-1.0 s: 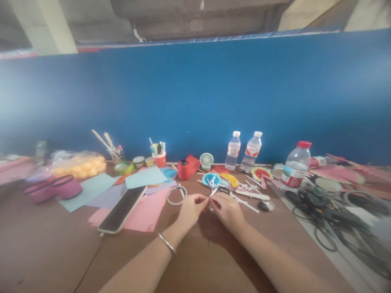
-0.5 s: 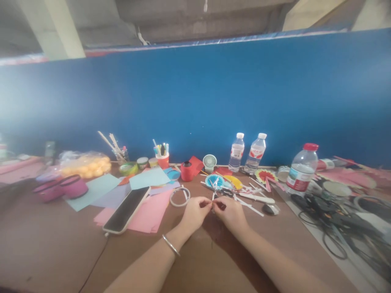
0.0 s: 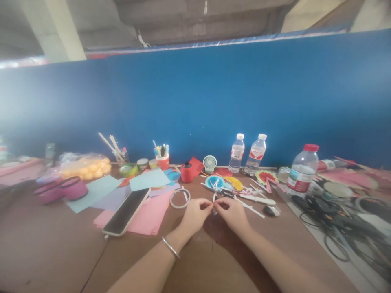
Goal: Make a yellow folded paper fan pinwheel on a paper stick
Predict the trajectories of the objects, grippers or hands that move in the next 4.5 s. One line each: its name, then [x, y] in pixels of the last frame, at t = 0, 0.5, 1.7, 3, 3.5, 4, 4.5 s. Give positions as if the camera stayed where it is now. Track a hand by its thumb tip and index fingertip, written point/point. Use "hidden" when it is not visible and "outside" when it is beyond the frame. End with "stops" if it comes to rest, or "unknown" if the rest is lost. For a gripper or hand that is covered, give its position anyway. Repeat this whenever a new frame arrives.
folded yellow paper strip: [214, 200] [213, 200] [213, 201] [213, 201] [213, 200] [209, 193] [213, 195]
white tape backing strip: hidden hidden hidden [214, 197] [223, 194] [234, 189] hidden
left hand: [211, 208]/[215, 211] [211, 208]/[215, 211] [211, 209]/[216, 210] [212, 207]/[215, 209] [212, 205]/[212, 206] [206, 202]/[207, 201] [211, 199]/[212, 204]
right hand: [217, 205]/[214, 206] [216, 207]/[213, 208] [217, 206]/[215, 208] [217, 206]/[214, 206] [230, 193]/[230, 196] [234, 189]/[234, 192] [217, 198]/[215, 194]

